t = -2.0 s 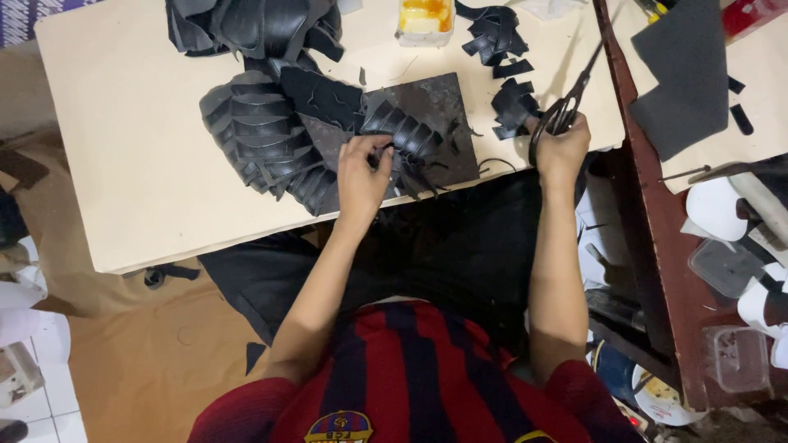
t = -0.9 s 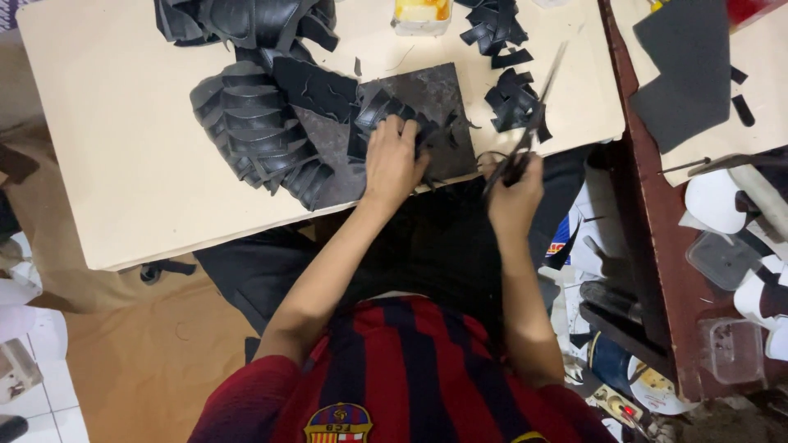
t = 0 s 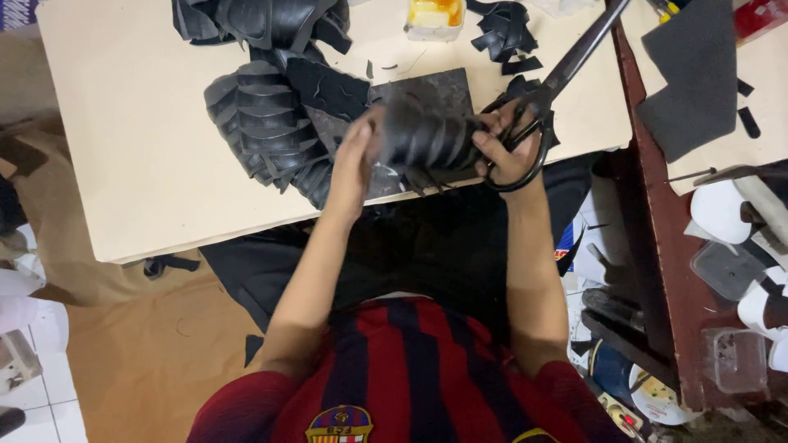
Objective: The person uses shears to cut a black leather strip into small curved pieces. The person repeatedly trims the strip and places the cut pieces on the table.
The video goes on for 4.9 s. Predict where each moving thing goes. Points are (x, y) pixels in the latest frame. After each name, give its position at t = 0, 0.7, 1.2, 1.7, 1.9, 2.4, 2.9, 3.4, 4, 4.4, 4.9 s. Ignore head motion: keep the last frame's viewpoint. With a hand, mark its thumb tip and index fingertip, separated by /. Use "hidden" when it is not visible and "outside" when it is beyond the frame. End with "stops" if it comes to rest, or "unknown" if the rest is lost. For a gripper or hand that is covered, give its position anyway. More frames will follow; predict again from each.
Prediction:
large black shears: (545, 95) (525, 135) (443, 217) (440, 216) (442, 213) (444, 216) (445, 213) (445, 207) (444, 202) (437, 196) (439, 192)
segmented black leather strip: (427, 139) (432, 119) (429, 127) (427, 139) (430, 141) (430, 146) (428, 157) (430, 163) (429, 163) (411, 140) (414, 148)
left hand: (373, 128)/(386, 106) (412, 140)/(406, 110) (435, 154)/(422, 107) (430, 166)/(419, 115) (435, 172)/(429, 119) (436, 177)/(427, 117) (438, 168)/(429, 116) (438, 174)/(431, 127) (440, 177)/(429, 121) (427, 141)/(429, 131) (429, 152)/(427, 158)
right hand: (474, 131)/(502, 124) (498, 161)/(499, 146) (448, 248)/(420, 227) (456, 253)/(420, 248) (456, 255)/(423, 236) (450, 256)/(423, 246) (458, 251)/(423, 246) (456, 238)/(415, 237) (461, 226)/(420, 232) (446, 229)/(415, 220) (451, 218)/(418, 210)

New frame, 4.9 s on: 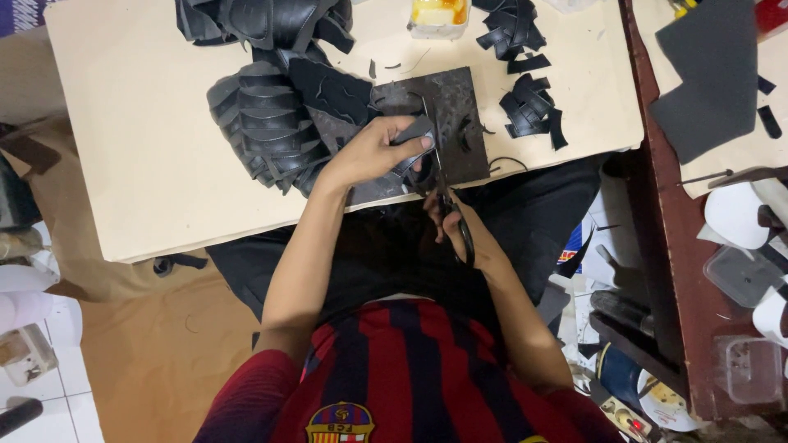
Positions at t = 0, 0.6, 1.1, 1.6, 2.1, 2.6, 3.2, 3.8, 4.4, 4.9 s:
large black shears: (443, 187) (445, 186) (447, 144) (464, 110) (465, 128) (454, 201) (434, 216) (436, 217) (439, 214) (441, 203)
segmented black leather strip: (417, 143) (420, 141) (416, 136) (402, 128) (405, 122) (400, 116) (411, 137) (412, 138) (406, 122) (409, 121)
left hand: (433, 147)/(431, 153) (434, 146)/(431, 152) (420, 144)/(404, 133) (401, 165)/(395, 141) (390, 127)/(374, 98) (401, 132)/(386, 94) (410, 156)/(402, 121) (414, 158)/(405, 125) (423, 163)/(416, 136) (430, 160)/(425, 134)
right hand: (455, 214)/(423, 206) (454, 210)/(431, 213) (432, 146)/(435, 164) (407, 145)/(433, 133) (404, 163)/(430, 150) (447, 233)/(424, 209) (448, 257)/(422, 247) (446, 255)/(426, 254) (450, 250)/(420, 243) (450, 227)/(426, 232)

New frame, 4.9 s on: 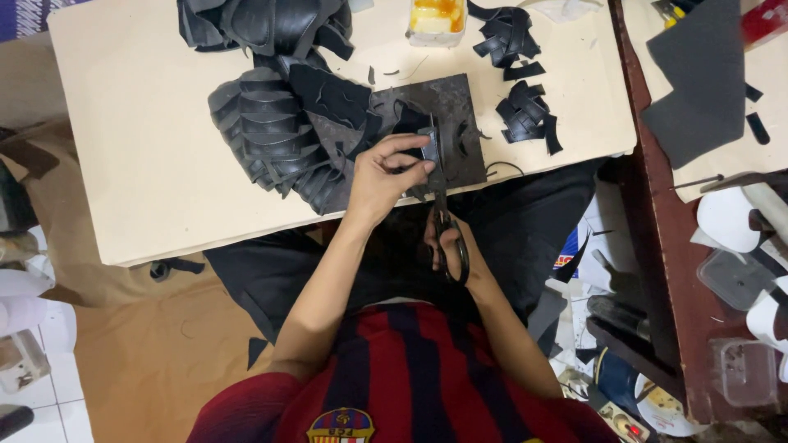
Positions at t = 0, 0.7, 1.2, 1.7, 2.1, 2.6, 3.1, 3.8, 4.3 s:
large black shears: (442, 207) (441, 186) (445, 202) (438, 210) (440, 210) (487, 159) (593, 127) (536, 157) (502, 148)
segmented black leather strip: (414, 126) (418, 122) (424, 132) (424, 132) (424, 132) (424, 132) (425, 130) (405, 133) (416, 178)
small curved black leather piece: hidden hidden (411, 147) (398, 160) (398, 160) (430, 201) (531, 116) stops
left hand: (432, 164)/(427, 139) (431, 154)/(424, 126) (406, 155)/(412, 146) (413, 171)/(413, 173) (413, 169)/(413, 174) (430, 210)/(437, 210) (428, 154)/(411, 128) (394, 133)/(392, 119) (429, 179)/(418, 165)
right hand: (451, 231)/(427, 236) (433, 197)/(429, 221) (454, 242)/(434, 223) (453, 242)/(426, 213) (433, 238)/(438, 245) (442, 203)/(464, 193) (539, 126)/(568, 130) (493, 173)/(514, 166) (442, 189)/(473, 174)

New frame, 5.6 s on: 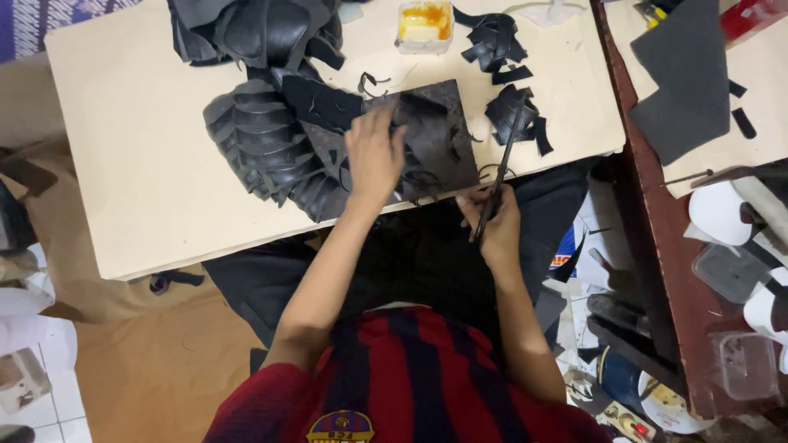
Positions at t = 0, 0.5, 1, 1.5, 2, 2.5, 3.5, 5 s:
large black shears: (502, 172) (491, 182) (433, 239) (436, 231) (443, 230) (446, 233) (446, 241) (443, 249)
segmented black leather strip: (412, 129) (391, 118) (405, 106) (428, 133) (426, 135) (428, 127) (413, 123) (417, 133)
left hand: (403, 130)/(394, 107) (386, 114)/(371, 110) (388, 119)/(382, 98) (415, 164)/(408, 132) (418, 172)/(412, 133) (412, 166)/(407, 128) (410, 169)/(400, 129) (403, 170)/(392, 126)
right hand: (460, 197)/(479, 195) (460, 202)/(473, 201) (425, 260)/(415, 249) (440, 269)/(420, 248) (454, 274)/(435, 258) (455, 283)/(447, 272) (453, 290)/(445, 283) (457, 308)/(443, 289)

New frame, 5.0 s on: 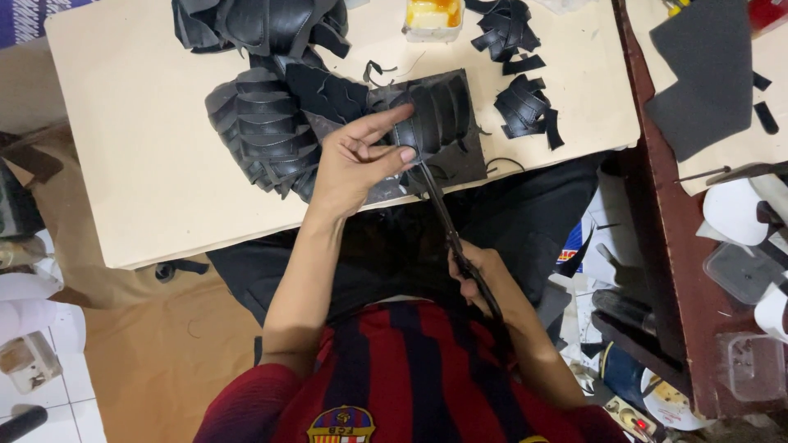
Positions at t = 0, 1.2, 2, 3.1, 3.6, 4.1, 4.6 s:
large black shears: (453, 239) (455, 238) (448, 227) (436, 179) (436, 212) (440, 217) (443, 218)
segmented black leather strip: (431, 117) (429, 125) (436, 137) (439, 125) stops
small curved black leather piece: hidden hidden hidden (390, 124) (396, 170) stops
left hand: (414, 156)/(404, 111) (416, 156)/(408, 122) (431, 179)/(421, 127) (396, 135)/(393, 118) (413, 178)/(408, 184) stops
right hand: (467, 299)/(452, 278) (460, 281)/(443, 275) (457, 271)/(434, 264) (424, 181)/(426, 206) (455, 249)/(423, 224) (461, 256)/(423, 233) (432, 246)/(442, 246)

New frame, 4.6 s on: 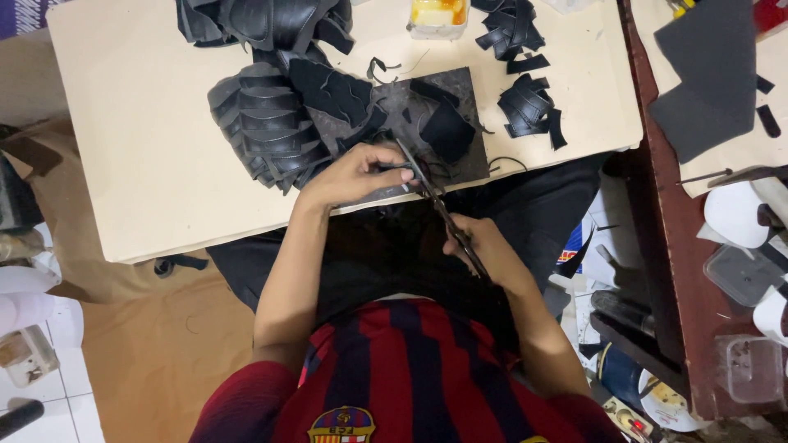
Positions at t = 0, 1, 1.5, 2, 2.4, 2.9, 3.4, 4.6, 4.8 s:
large black shears: (446, 217) (500, 138) (442, 221) (442, 220) (443, 219) (440, 214) (442, 207) (597, 105) (605, 118)
segmented black leather strip: (445, 126) (445, 126) (445, 126) (445, 126) (445, 126) (445, 126) (445, 126) (452, 119) (437, 98)
small curved black leather piece: (400, 171) (425, 176) (414, 152) (415, 152) (417, 153) (421, 157) (426, 164) (532, 104) (531, 102)
left hand: (417, 180)/(411, 183) (435, 183)/(436, 162) (423, 167)/(412, 125) (423, 170)/(412, 133) (426, 170)/(414, 129) (422, 160)/(414, 134) (431, 166)/(421, 139) (431, 134)/(441, 131) (418, 113)/(429, 105)
right hand: (434, 245)/(445, 245) (447, 170)/(465, 154) (460, 254)/(418, 227) (457, 256)/(423, 242) (459, 256)/(430, 250) (452, 253)/(429, 250) (432, 236)/(435, 244) (551, 111)/(576, 113) (557, 126)/(583, 131)

